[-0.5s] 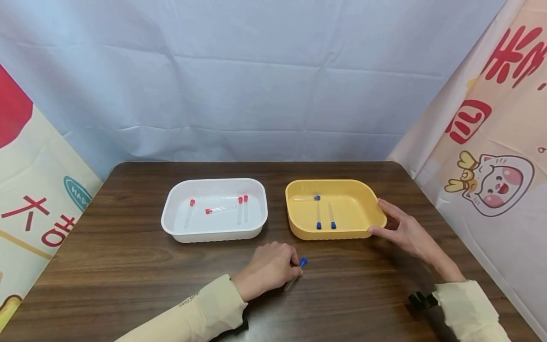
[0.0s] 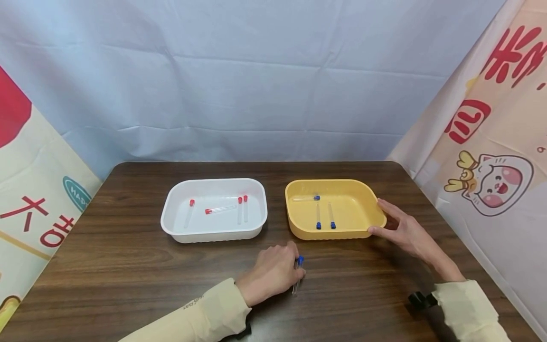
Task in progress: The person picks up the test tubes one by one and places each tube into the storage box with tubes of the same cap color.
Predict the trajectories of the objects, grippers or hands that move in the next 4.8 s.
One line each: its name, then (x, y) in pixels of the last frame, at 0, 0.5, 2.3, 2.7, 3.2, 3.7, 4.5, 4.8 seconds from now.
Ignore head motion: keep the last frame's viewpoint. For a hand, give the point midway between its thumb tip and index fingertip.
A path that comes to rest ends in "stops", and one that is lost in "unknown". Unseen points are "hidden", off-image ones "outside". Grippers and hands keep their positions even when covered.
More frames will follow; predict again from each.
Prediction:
clear test tube with blue cap: (297, 276) (298, 275) (299, 277) (300, 276) (305, 265) (309, 245) (311, 215) (313, 207)
left hand: (305, 265) (311, 268) (307, 281) (309, 278) (314, 266) (319, 247) (321, 217) (322, 210)

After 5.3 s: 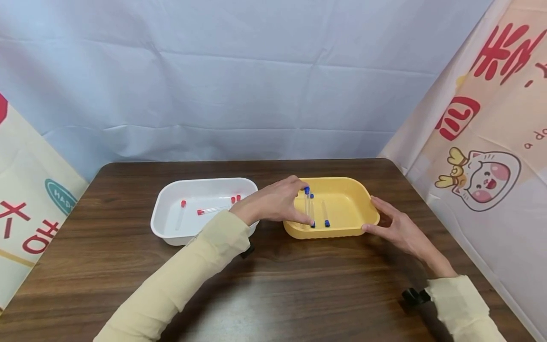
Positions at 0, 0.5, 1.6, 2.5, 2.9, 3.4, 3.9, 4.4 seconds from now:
clear test tube with blue cap: (308, 202) (307, 203) (307, 206) (305, 213) stops
left hand: (316, 203) (316, 203) (315, 207) (316, 208) (315, 204) (309, 194) (296, 193) (273, 192)

